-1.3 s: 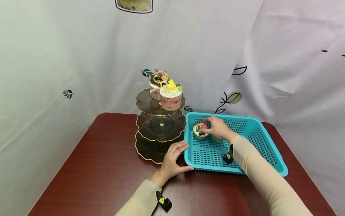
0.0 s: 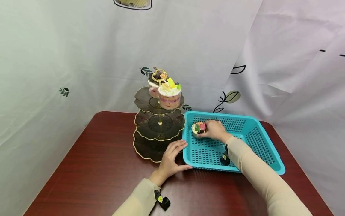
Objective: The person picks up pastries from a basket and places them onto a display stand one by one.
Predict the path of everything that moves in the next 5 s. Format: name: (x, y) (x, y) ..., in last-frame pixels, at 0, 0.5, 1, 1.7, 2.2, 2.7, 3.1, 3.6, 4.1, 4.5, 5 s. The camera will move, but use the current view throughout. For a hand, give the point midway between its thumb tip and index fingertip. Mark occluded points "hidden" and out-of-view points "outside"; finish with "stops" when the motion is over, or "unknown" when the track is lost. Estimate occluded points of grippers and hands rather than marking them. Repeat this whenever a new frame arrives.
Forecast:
cream cupcake with strawberry and blueberries: (199, 130) (199, 130) (199, 129) (201, 127) (202, 123) (201, 119) (200, 116) (199, 115) (196, 115) (193, 115) (189, 116)
right hand: (199, 132) (199, 133) (199, 132) (200, 129) (203, 124) (202, 120) (201, 117) (199, 116) (196, 115) (194, 114) (189, 116)

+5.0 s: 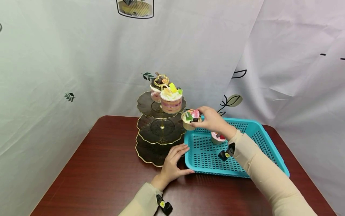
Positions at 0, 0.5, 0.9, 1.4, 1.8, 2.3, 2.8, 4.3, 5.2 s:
cream cupcake with strawberry and blueberries: (190, 119) (186, 120) (181, 122) (174, 126) (169, 128) (165, 129) stops
right hand: (190, 119) (186, 120) (181, 121) (172, 125) (167, 126) (162, 126) (162, 125) (167, 125) (182, 122)

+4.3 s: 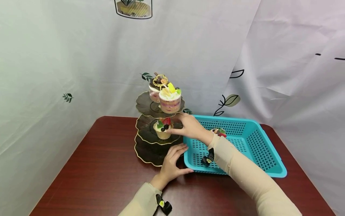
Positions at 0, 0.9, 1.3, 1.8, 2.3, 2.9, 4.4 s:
right hand: (166, 125) (180, 122) (186, 121) (195, 122) (200, 123) (205, 126) (216, 131)

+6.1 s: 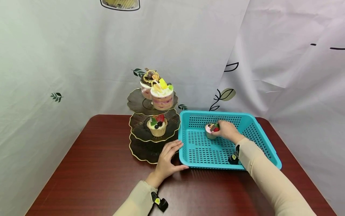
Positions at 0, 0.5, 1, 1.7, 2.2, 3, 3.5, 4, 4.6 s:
pink frosted cupcake with strawberry: (212, 130) (211, 129) (209, 125) (202, 121) (198, 118) (187, 113) (181, 111) (174, 112) (170, 113)
right hand: (213, 130) (212, 128) (209, 125) (203, 120) (199, 117) (188, 111) (181, 110) (172, 110) (165, 109)

